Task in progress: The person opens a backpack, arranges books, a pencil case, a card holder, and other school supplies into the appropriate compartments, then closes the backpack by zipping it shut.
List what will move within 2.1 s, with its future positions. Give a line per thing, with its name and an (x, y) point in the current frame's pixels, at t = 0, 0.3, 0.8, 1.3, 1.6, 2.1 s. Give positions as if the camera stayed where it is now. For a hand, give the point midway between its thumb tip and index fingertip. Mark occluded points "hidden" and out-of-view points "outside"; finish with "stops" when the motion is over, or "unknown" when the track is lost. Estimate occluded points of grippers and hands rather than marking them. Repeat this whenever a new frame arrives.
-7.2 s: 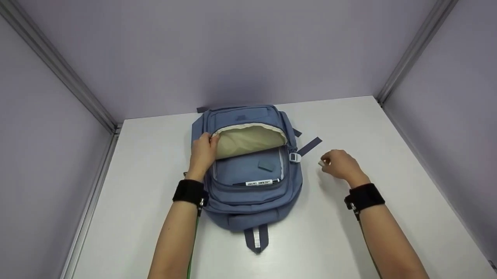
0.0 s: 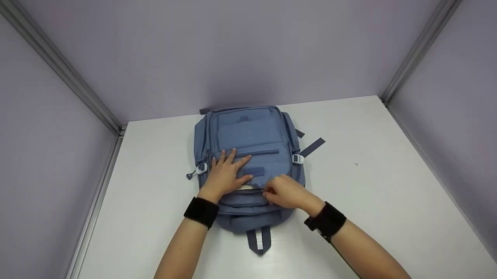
right hand: (266, 194) (268, 194) (265, 195) (269, 192) (272, 186) (273, 185)

